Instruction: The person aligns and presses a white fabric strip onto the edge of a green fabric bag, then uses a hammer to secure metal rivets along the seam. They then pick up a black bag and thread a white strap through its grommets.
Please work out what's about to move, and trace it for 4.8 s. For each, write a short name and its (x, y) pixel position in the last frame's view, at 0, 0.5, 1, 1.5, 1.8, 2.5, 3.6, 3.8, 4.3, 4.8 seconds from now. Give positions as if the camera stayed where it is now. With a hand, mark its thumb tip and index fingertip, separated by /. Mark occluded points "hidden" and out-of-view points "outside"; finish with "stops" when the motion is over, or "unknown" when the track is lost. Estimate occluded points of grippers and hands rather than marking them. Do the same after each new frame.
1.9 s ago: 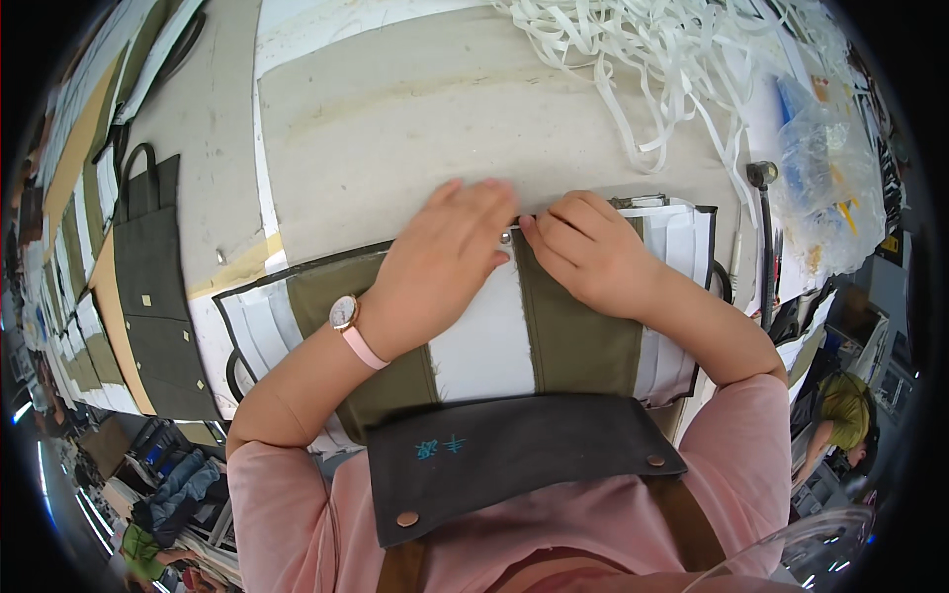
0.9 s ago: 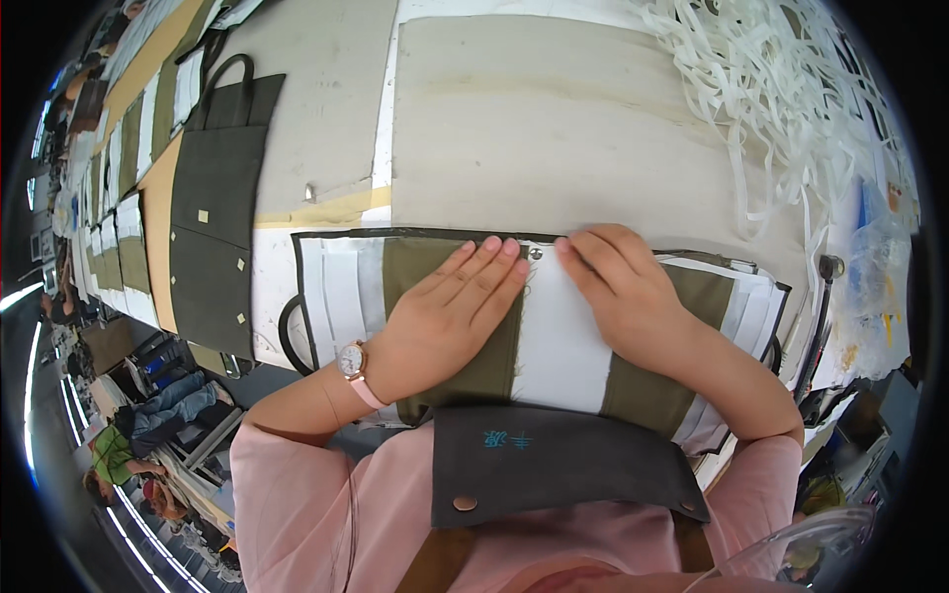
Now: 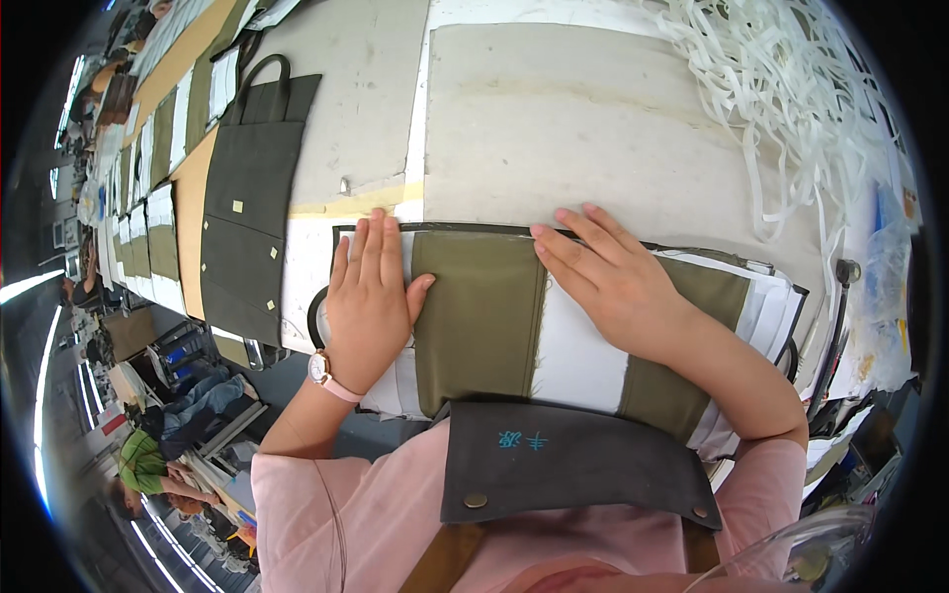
olive green bag panel with handles and white lining: (578, 334) (575, 332) (536, 324) (549, 317) stops
narrow white strip: (712, 264) (687, 259) (661, 253) (647, 242) (661, 245) (671, 246) hidden hidden hidden hidden
left hand: (425, 274)/(385, 219) (433, 249)/(421, 213) (404, 227)/(395, 200) (611, 296)/(639, 269) (606, 297)/(634, 264) (605, 286)/(632, 246) (602, 278)/(625, 241) (605, 278)/(630, 243) (616, 275)/(637, 243) (635, 292)/(663, 246)
right hand: (576, 280)/(550, 248) (698, 246)/(698, 220) (664, 246)/(668, 233) (657, 266)/(661, 249) (680, 270)/(682, 254) (691, 253)/(695, 246) (657, 283)/(646, 249) (672, 270)/(664, 248) (695, 279)/(693, 264) (691, 282)/(689, 264)

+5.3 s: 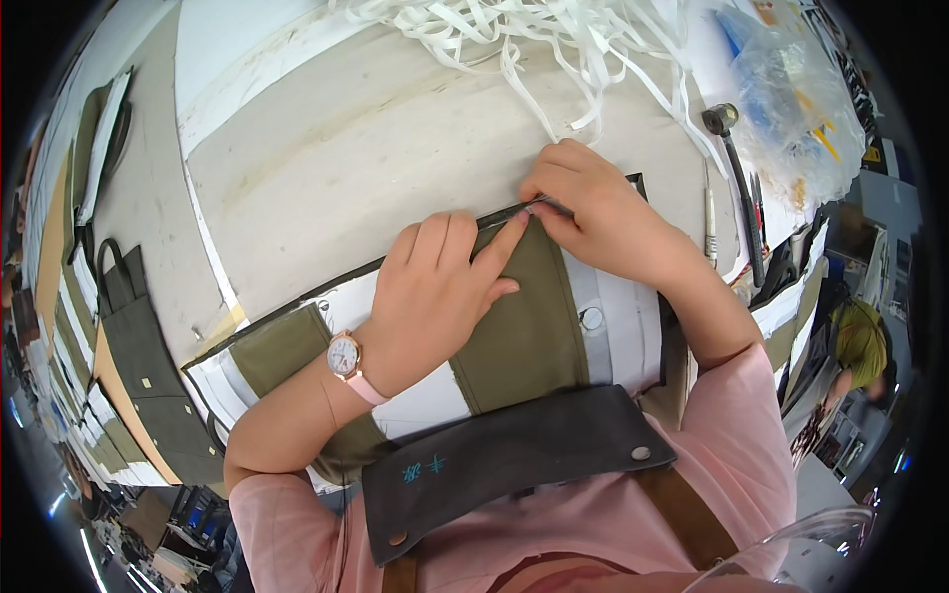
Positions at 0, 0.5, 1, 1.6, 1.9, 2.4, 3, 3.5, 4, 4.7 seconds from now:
left hand: (495, 286)/(519, 227) (490, 287)/(514, 225) (471, 273)/(483, 229) (495, 279)/(507, 228) (500, 281)/(527, 225) (498, 266)/(520, 221) (517, 259)/(548, 212) (531, 251)/(575, 201) (534, 243)/(578, 199) (528, 244)/(562, 206)
right hand: (543, 205)/(535, 198) (555, 224)/(543, 215) (553, 237)/(529, 219) (575, 209)/(553, 196) (574, 210)/(552, 196) (586, 228)/(573, 208) (601, 219)/(582, 199) (611, 197)/(604, 178) (620, 217)/(606, 196) (616, 245)/(597, 221)

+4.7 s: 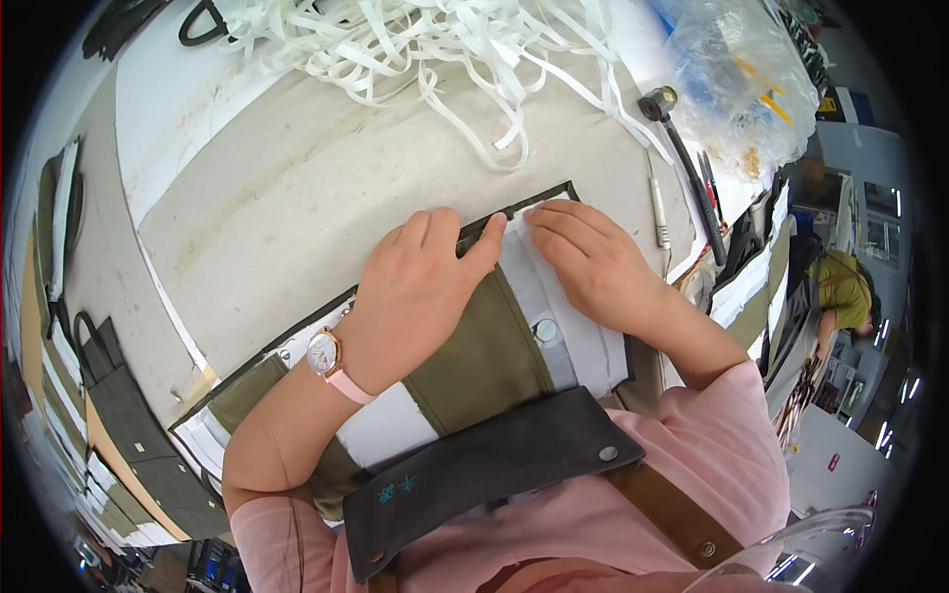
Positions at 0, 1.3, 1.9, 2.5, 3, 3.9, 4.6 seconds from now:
olive green bag panel with handles and white lining: (365, 397) (375, 397) (377, 397) (377, 392) (379, 395) (369, 410) (392, 395)
small hammer with black handle: (690, 169) (602, 188) (594, 126) (452, 258) (459, 211) (270, 328) (231, 400)
left hand: (472, 266)/(499, 224) (437, 305)/(445, 260) (363, 356)/(359, 308) (353, 361)/(361, 329) (307, 421)/(289, 380) (251, 436)/(226, 411) (216, 434)/(190, 424)
right hand: (562, 252)/(537, 233) (610, 208)/(639, 212) (580, 227)/(611, 219) (455, 278)/(500, 258) (483, 257)/(531, 239) (296, 360)/(336, 332) (254, 384)/(279, 350)

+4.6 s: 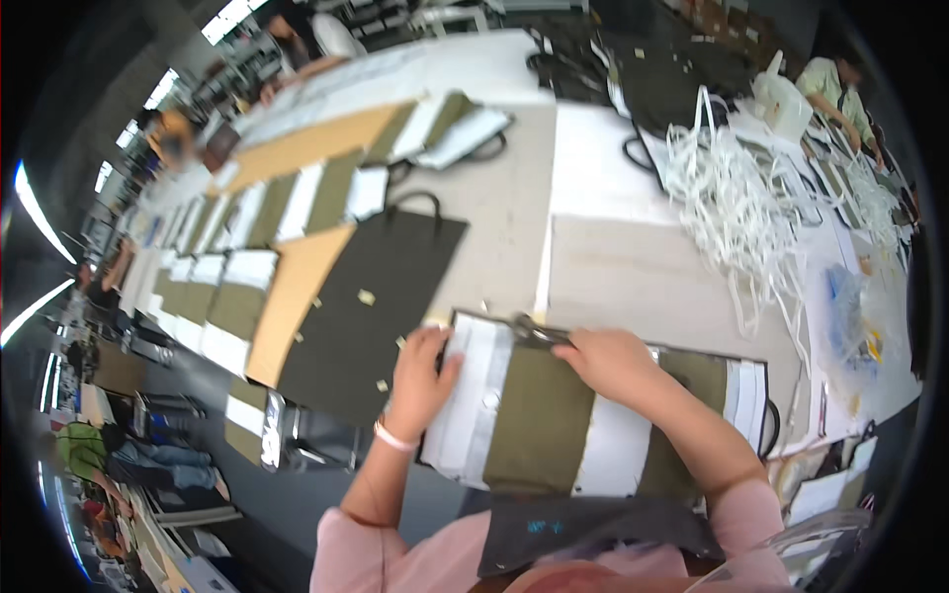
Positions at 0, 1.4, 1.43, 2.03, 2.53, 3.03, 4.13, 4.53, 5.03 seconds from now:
olive green bag panel with handles and white lining: (617, 427) (613, 449) (612, 447) (615, 418) (615, 421) (599, 450) (503, 487) (648, 404) (637, 388)
small hammer with black handle: (549, 338) (819, 416) stops
left hand: (455, 357)/(448, 330) (393, 407)/(401, 389) (394, 406)/(402, 388) (437, 350)/(440, 328) (450, 345)/(451, 341) (435, 389)/(412, 402) (810, 73)/(763, 169) (607, 430)/(637, 404) (419, 304)/(452, 274)
right hand: (556, 349)/(578, 350) (549, 357)/(546, 335) (529, 355)/(524, 332) (474, 348)/(475, 340) (475, 354)/(473, 346) (527, 375)/(548, 374) (752, 438)/(704, 358) (793, 391)/(774, 364) (772, 383)/(768, 367)

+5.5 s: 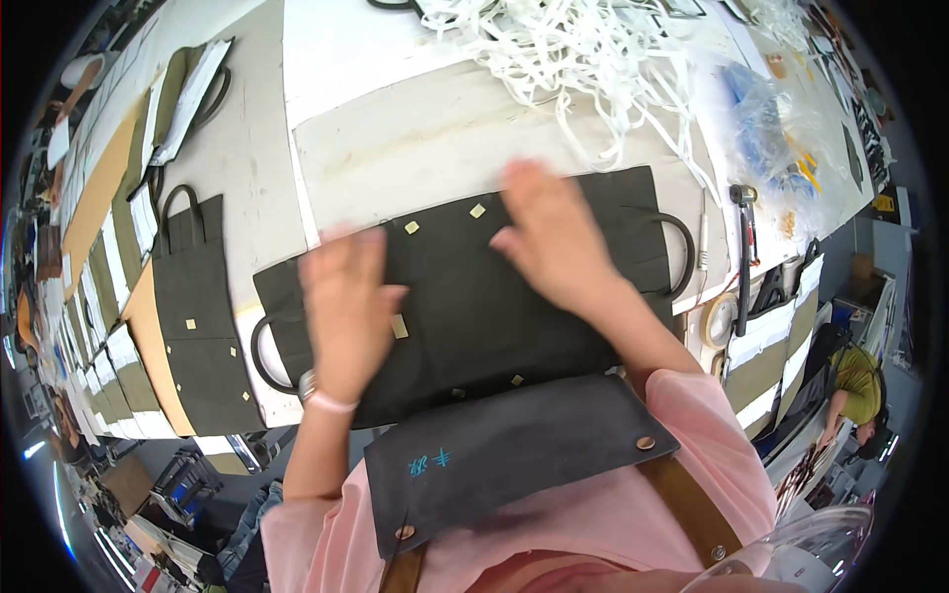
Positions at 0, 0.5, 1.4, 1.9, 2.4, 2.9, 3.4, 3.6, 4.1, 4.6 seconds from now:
olive green bag panel with handles and white lining: (463, 299) (453, 301) (452, 304) (458, 311) (454, 310) (456, 308) (463, 303) (456, 322) (454, 366) (507, 414)
left hand: (374, 295)/(360, 242) (358, 284)/(319, 236) (299, 263)/(293, 249) (305, 275)/(300, 275) (281, 273)/(276, 276) (263, 284)/(267, 280) (322, 259)/(315, 266) (292, 289)/(293, 285) (221, 344)/(231, 328) (577, 349)/(581, 323)
right hand: (519, 225)/(532, 168) (480, 250)/(513, 180) (597, 197)/(610, 161) (604, 197)/(612, 162) (610, 195)/(617, 162) (632, 186)/(644, 162) (637, 175)/(654, 182) (647, 180)/(650, 208) (732, 249)/(716, 283) (679, 324)/(702, 315)

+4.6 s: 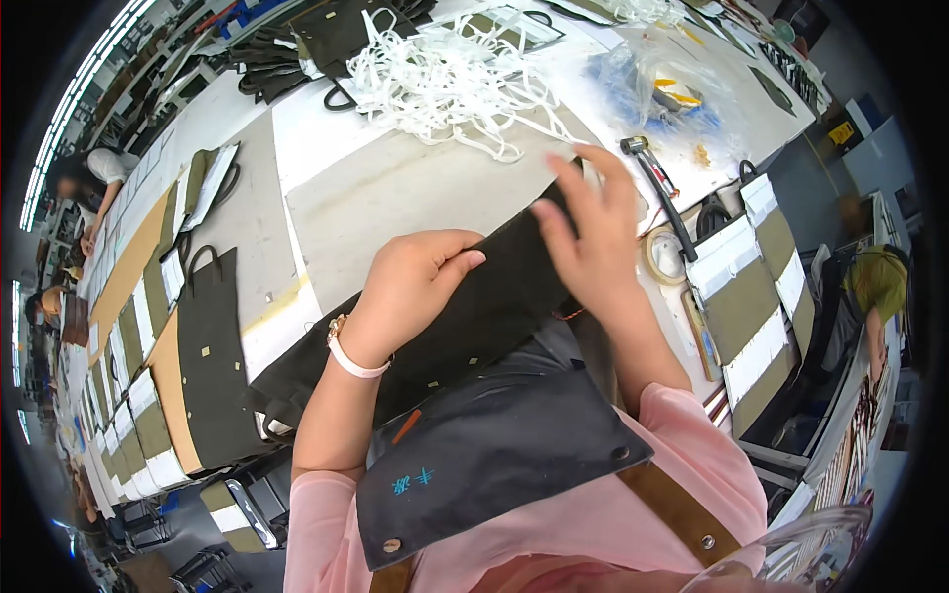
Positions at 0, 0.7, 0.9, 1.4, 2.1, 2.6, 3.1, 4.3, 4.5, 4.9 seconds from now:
olive green bag panel with handles and white lining: (437, 338) (439, 343) (438, 345) (434, 350) (432, 349) (428, 352) (485, 347) (475, 345) (331, 374) (471, 354)
left hand: (472, 257)/(473, 242) (474, 280)/(475, 270) (476, 280)/(477, 272) (468, 285)/(469, 275) (464, 286)/(461, 281) (453, 296)/(453, 290) (467, 343)/(463, 330) (471, 343)/(481, 320) (477, 340)/(481, 318) (475, 334)/(470, 319)
right hand: (543, 204)/(549, 183) (510, 263)/(511, 259) (502, 266)/(511, 259) (501, 278)/(505, 269) (487, 284)/(499, 274) (503, 276)/(507, 269) (546, 297)/(537, 285) (543, 297)/(538, 278) (503, 318)/(501, 312) (515, 283)/(517, 282)

